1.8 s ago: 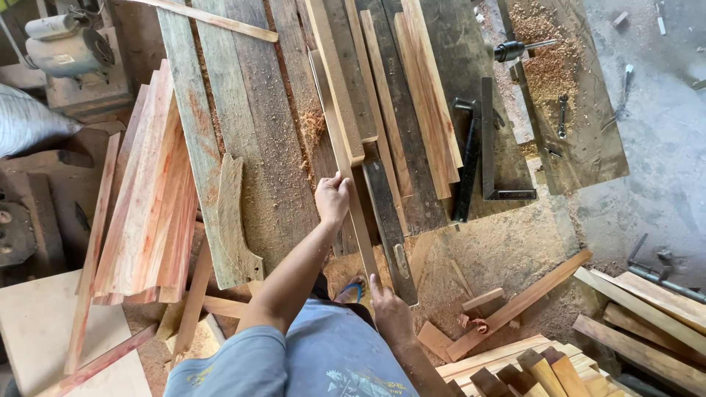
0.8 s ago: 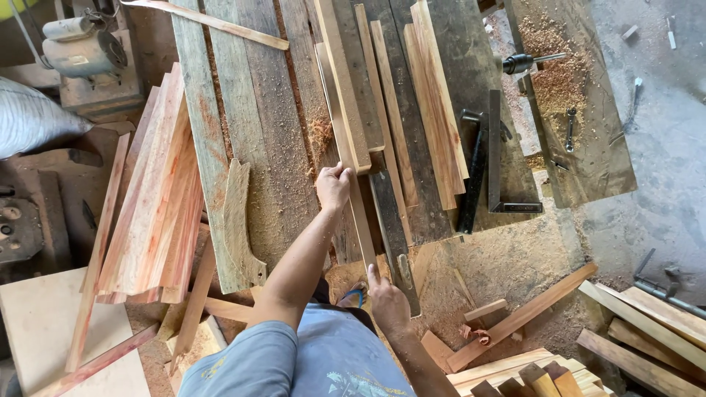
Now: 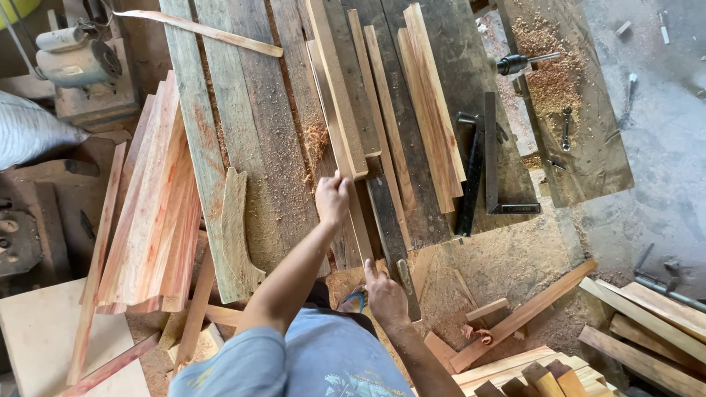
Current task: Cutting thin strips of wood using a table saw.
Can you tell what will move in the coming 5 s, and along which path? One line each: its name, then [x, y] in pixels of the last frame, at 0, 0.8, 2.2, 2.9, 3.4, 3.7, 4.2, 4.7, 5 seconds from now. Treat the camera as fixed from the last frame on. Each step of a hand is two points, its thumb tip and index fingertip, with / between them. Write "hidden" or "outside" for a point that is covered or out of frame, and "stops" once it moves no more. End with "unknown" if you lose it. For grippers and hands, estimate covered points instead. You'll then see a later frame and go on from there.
long wooden board: [341, 159] [339, 156] [337, 140] [332, 137] [336, 133] [336, 127] [336, 127] [336, 120] [333, 117]
left hand: [347, 180]/[342, 179] [348, 189]/[343, 186] [347, 175]/[340, 168] [350, 197]/[347, 194] [354, 190]/[351, 190] [353, 184]/[351, 183] [352, 181]/[348, 178] [361, 201]/[357, 195] [359, 202]/[355, 197]
right hand: [371, 280]/[372, 259] [375, 277]/[370, 254] [377, 264]/[368, 238] [379, 259]/[368, 237] [383, 253]/[372, 228] [385, 246]/[371, 223] [384, 243]/[370, 218] [379, 234]/[377, 228] [378, 233]/[377, 233]

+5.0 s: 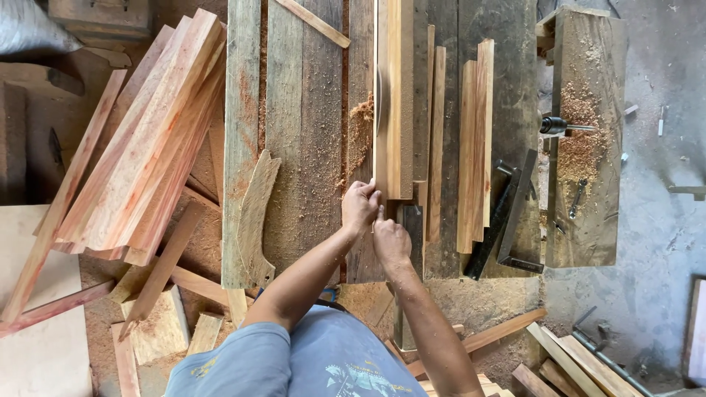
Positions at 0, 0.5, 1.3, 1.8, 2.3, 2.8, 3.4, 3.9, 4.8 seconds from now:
long wooden board: [381, 96] [381, 96] [381, 100] [371, 89] [375, 81] [378, 76] [376, 78] [380, 76] [380, 66]
curved wooden push stick: [252, 218] [252, 218] [252, 218] [252, 218] [275, 201] [375, 299] [394, 251] [395, 241] [396, 226]
left hand: [378, 192]/[375, 184] [377, 188]/[375, 181] [373, 215]/[382, 177] [370, 208]/[375, 168] [370, 202]/[376, 162] [368, 194]/[375, 156] [365, 190]/[373, 151] [365, 179]/[373, 162] [367, 174]/[378, 154]
right hand: [384, 227]/[383, 226] [383, 222]/[382, 218] [347, 260]/[359, 259] [252, 265]/[255, 234] [269, 254]/[271, 240] [374, 339]/[382, 316] [375, 283]/[394, 260] [372, 271]/[390, 248] [370, 260]/[388, 236]

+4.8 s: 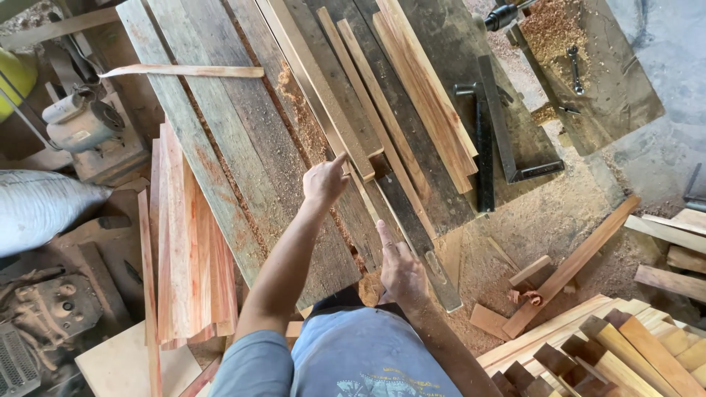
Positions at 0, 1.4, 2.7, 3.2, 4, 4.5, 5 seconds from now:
long wooden board: [301, 81] [283, 45] [281, 31] [280, 25] [280, 24] [273, 3] outside
curved wooden push stick: [373, 214] [348, 185] [346, 185] [345, 179] [344, 177] [332, 152] [305, 98]
thin pale wood strip: hidden hidden hidden hidden [254, 13] [239, 61] [239, 61]
left hand: [347, 176]/[346, 154] [270, 36]/[282, 23] [280, 24]/[278, 16] [277, 19]/[278, 14] [262, 23]/[258, 19] [284, 38]/[273, 48] [290, 46]/[284, 51]
right hand: [385, 252]/[383, 223] [364, 243]/[361, 214] [360, 239]/[358, 212] [356, 233]/[355, 208] [352, 230]/[351, 203] [339, 200]/[336, 171] [316, 138]/[308, 103]

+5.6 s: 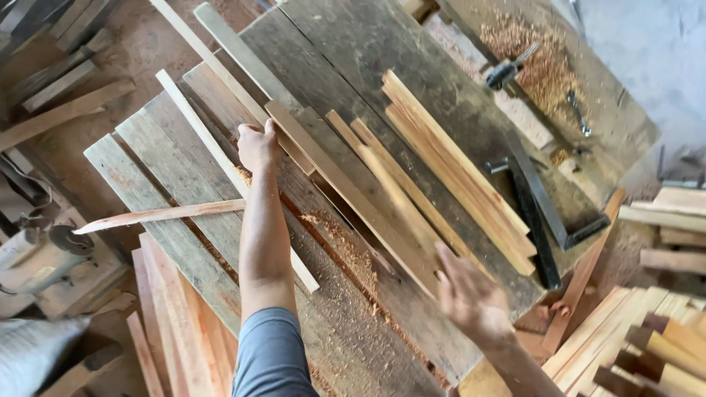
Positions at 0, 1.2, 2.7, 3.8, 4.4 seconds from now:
long wooden board: [231, 85] [323, 240] [423, 360] [470, 359] [455, 346]
curved wooden push stick: [406, 210] [450, 265] stops
left hand: [270, 120]/[256, 132] [381, 297]/[365, 285] [424, 373]/[439, 363] [384, 335]/[386, 328] [385, 305]/[378, 296]
right hand: [455, 260]/[446, 246] [520, 320]/[535, 276] outside/[548, 393] outside/[552, 385] outside/[540, 386]

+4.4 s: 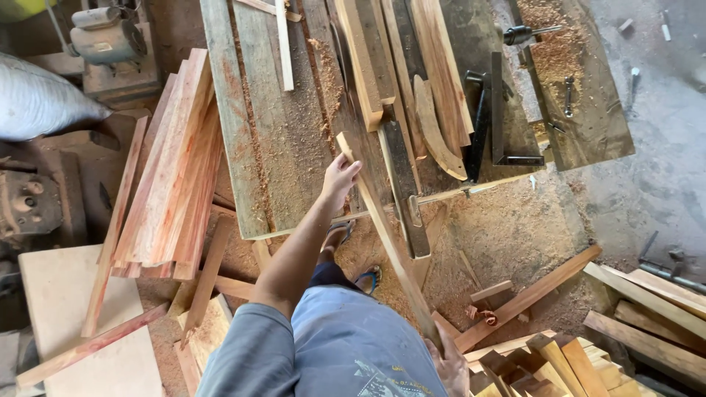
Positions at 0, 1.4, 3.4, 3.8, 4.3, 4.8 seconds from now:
long wooden board: [390, 243] [385, 240] [382, 204] [380, 200] [382, 196] [384, 194]
left hand: [361, 163]/[358, 160] [353, 140]/[355, 159] [368, 154]/[366, 146] [369, 148]/[364, 139] [370, 146]/[366, 137] [377, 167]/[375, 160]

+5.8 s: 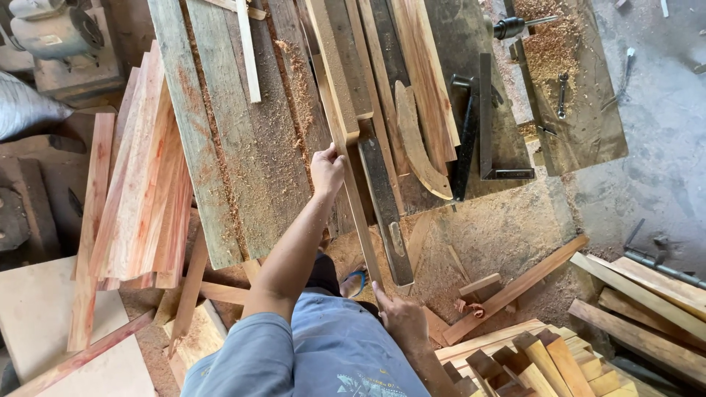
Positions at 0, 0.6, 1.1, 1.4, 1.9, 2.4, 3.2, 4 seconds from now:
long wooden board: [347, 174] [344, 157] [342, 152] [340, 147] [338, 131] [335, 123] [334, 105] [327, 81]
left hand: [343, 156]/[337, 145] [340, 137]/[333, 128] [344, 165]/[341, 160] [342, 157]/[339, 151] [340, 141]/[336, 134] [344, 158]/[343, 155] [341, 139]/[336, 132] [342, 149]/[342, 149]
right hand: [382, 310]/[377, 284] [375, 292]/[372, 262] [381, 278]/[373, 257] [379, 271]/[370, 249] [372, 253]/[367, 233] [367, 250]/[364, 225] [370, 234]/[362, 206] [366, 208]/[358, 182]

